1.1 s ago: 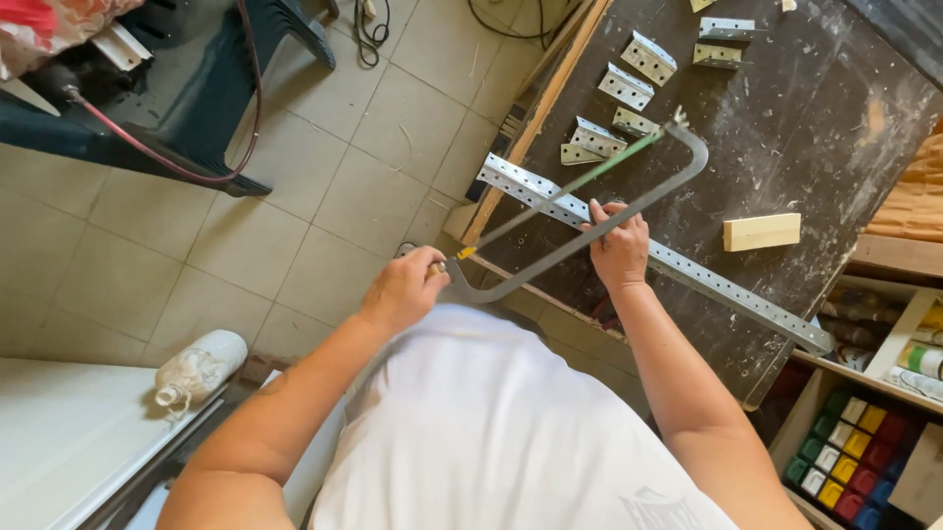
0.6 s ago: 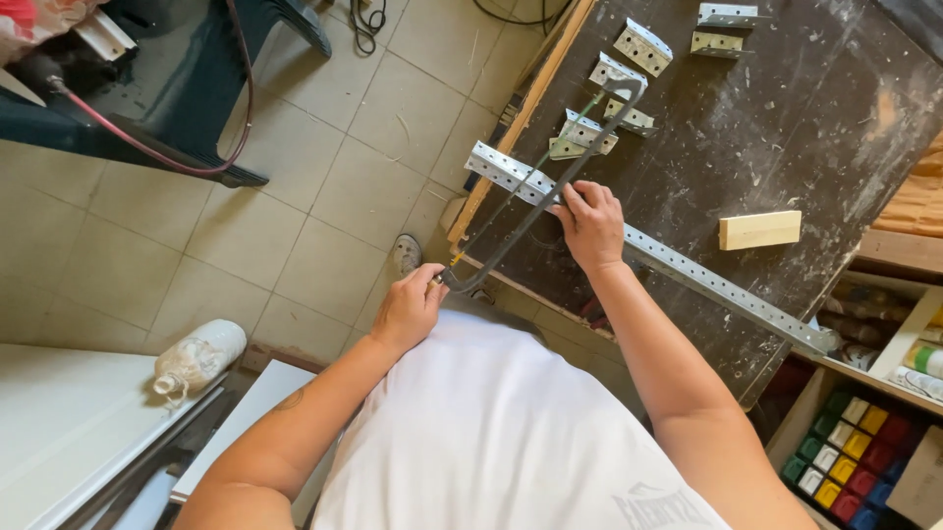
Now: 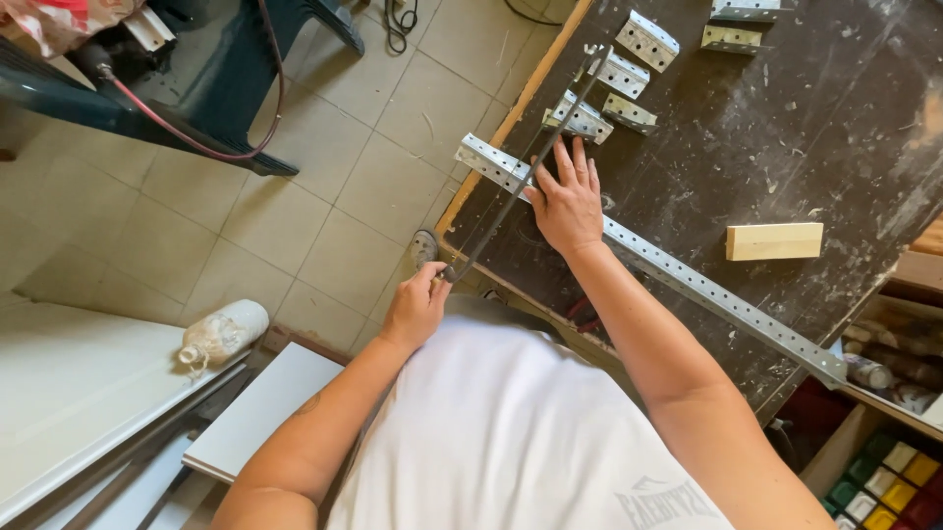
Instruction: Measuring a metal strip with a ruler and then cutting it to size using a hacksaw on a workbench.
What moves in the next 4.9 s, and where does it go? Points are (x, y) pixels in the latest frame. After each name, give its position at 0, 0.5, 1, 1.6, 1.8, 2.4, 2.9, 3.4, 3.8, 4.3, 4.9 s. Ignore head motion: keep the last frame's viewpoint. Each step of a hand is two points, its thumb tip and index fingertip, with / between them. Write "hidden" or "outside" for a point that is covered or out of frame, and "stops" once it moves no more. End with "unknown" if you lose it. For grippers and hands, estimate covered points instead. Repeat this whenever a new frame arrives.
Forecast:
hacksaw with grey frame: (528, 174) (506, 148) (499, 147) (503, 144) (507, 149) (521, 154) (519, 150) (523, 140) (525, 137) (535, 117) (539, 129)
small perforated metal bracket: (647, 40) (647, 40) (656, 33) (694, 28) (694, 28) (694, 28) hidden hidden hidden hidden hidden
small perforated metal bracket: (620, 72) (620, 72) (650, 68) (714, 82) stops
small perforated metal bracket: (584, 116) (600, 90) (610, 63) (662, 89) stops
small perforated metal bracket: (557, 121) (575, 96) (583, 72) (643, 68) stops
left hand: (447, 280)/(447, 273) (448, 275)/(449, 280) (448, 278)/(457, 274) (443, 276)/(449, 276) (447, 277)/(450, 275) (450, 269)/(445, 266) (452, 264)/(437, 276) (463, 251)/(445, 265) (463, 250)/(445, 263) (471, 235)/(456, 245) (469, 237)/(454, 249)
right hand: (524, 187)/(533, 160) (522, 174)/(546, 125) (569, 125)/(593, 94) (523, 190)/(535, 165) (518, 189)/(534, 163) stops

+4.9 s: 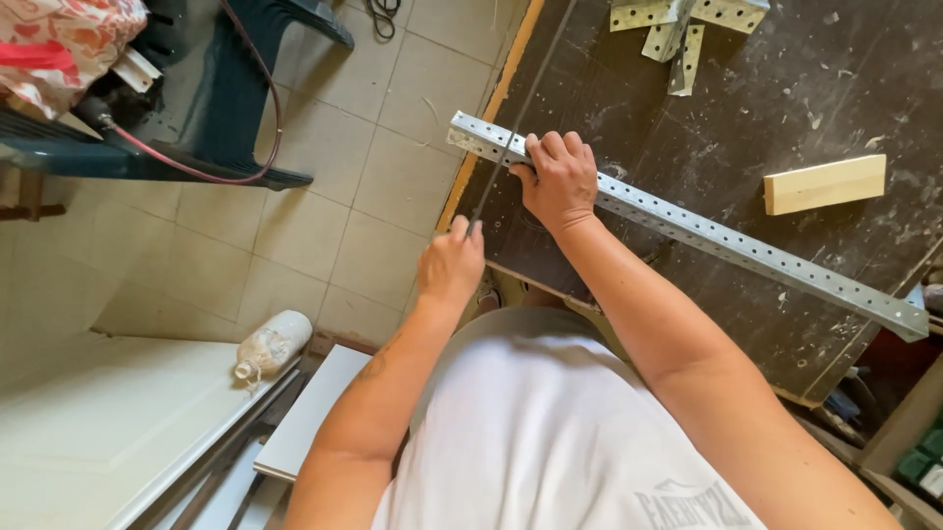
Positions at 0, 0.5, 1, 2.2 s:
hacksaw with grey frame: (529, 97) (513, 107) (525, 66) (469, 149)
left hand: (472, 229)/(460, 243) (471, 242)/(461, 257) (482, 207)/(469, 218) (445, 280)/(438, 302)
right hand: (512, 166)/(527, 140) (511, 171)/(525, 141) (509, 170)/(521, 145) (509, 187)/(521, 158)

